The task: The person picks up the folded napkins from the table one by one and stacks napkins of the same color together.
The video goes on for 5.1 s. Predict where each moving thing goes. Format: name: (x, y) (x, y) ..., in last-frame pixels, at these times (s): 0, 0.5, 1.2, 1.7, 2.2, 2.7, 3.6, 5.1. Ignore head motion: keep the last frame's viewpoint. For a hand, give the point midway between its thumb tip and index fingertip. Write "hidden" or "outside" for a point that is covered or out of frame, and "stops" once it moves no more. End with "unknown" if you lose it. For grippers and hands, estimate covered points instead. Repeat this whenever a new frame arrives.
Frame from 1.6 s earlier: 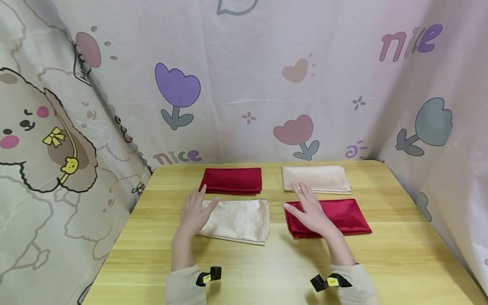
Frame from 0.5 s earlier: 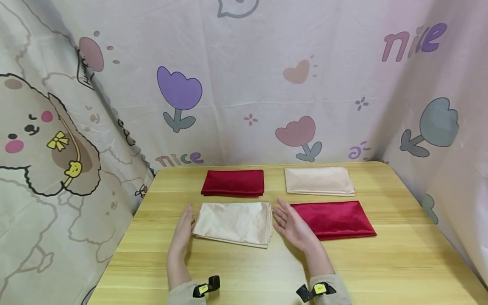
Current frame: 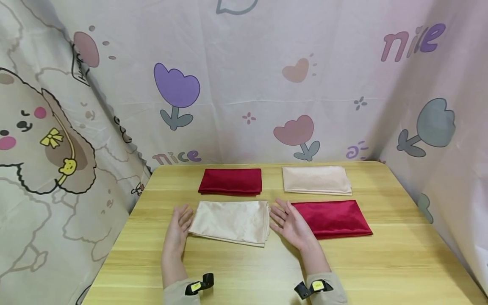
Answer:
left hand: (175, 207) (177, 209) (179, 207) (181, 207) (181, 208) (190, 208) (206, 217) (207, 213)
right hand: (279, 203) (277, 204) (271, 205) (274, 203) (269, 204) (253, 212) (249, 221) (254, 219)

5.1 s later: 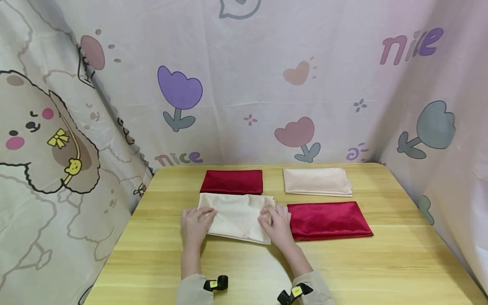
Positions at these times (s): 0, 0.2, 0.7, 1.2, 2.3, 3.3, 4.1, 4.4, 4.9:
folded cream satin napkin: (236, 217) (237, 217) (239, 216) (245, 214) (260, 216) (279, 206) (292, 198) (296, 193) (304, 188)
left hand: (209, 213) (210, 213) (211, 213) (216, 212) (230, 216) (248, 209) (260, 199) (265, 195) (274, 191)
right hand: (255, 220) (256, 219) (259, 218) (265, 215) (281, 217) (302, 208) (314, 198) (319, 194) (326, 188)

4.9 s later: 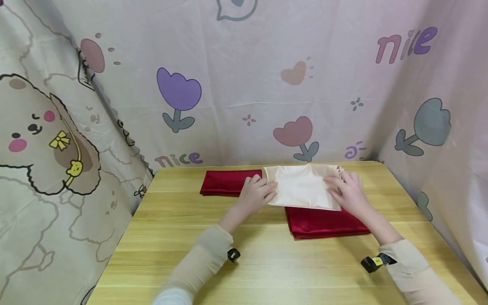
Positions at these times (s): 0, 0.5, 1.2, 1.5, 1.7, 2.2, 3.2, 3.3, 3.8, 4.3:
folded cream satin napkin: (303, 186) (309, 180) (315, 174) stops
left hand: (273, 190) (281, 184) (288, 177) (290, 176) (291, 176) (293, 178) stops
right hand: (324, 186) (330, 179) (336, 171) (337, 170) (337, 170) (338, 171) (336, 169) (336, 170) (334, 172) (331, 173)

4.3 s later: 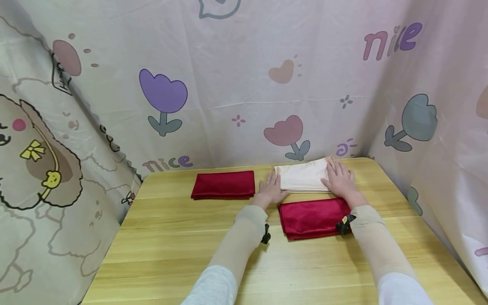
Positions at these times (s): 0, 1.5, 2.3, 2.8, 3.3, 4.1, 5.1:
right hand: (323, 171) (337, 177) (347, 182) (358, 187) (358, 197) (350, 205) (348, 207)

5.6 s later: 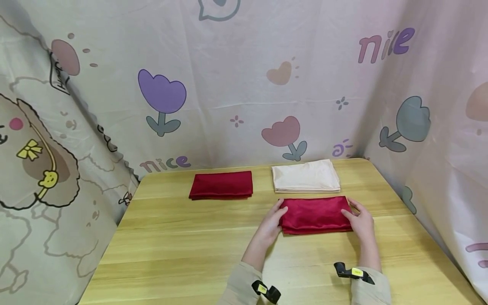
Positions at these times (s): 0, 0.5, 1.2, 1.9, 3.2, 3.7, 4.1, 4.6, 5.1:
folded red satin napkin: (316, 214) (314, 215) (314, 215) (310, 212) (289, 202) (281, 201) (273, 199) (263, 200) (256, 199)
left hand: (281, 205) (295, 213) (293, 215) (287, 212) (265, 199) (256, 198) (248, 197) (238, 198) (231, 197)
right hand: (344, 206) (336, 209) (332, 214) (329, 210) (306, 203) (297, 204) (289, 204) (280, 204) (272, 204)

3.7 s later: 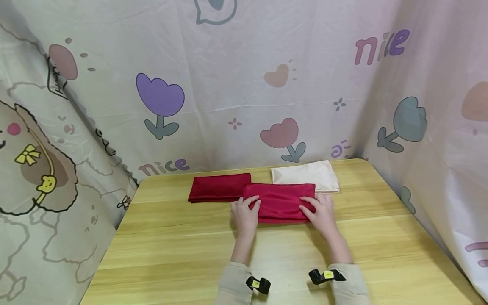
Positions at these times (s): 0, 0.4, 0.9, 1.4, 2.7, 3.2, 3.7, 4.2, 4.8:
folded red satin napkin: (280, 202) (272, 201) (263, 202) (256, 201) (239, 194) (233, 191) (229, 188) (225, 184) (222, 181)
left hand: (255, 200) (247, 199) (237, 200) (230, 200) (212, 196) (207, 192) (204, 189) (201, 184) (197, 180)
right hand: (297, 205) (289, 205) (279, 205) (271, 205) (254, 198) (249, 195) (244, 191) (240, 187) (236, 184)

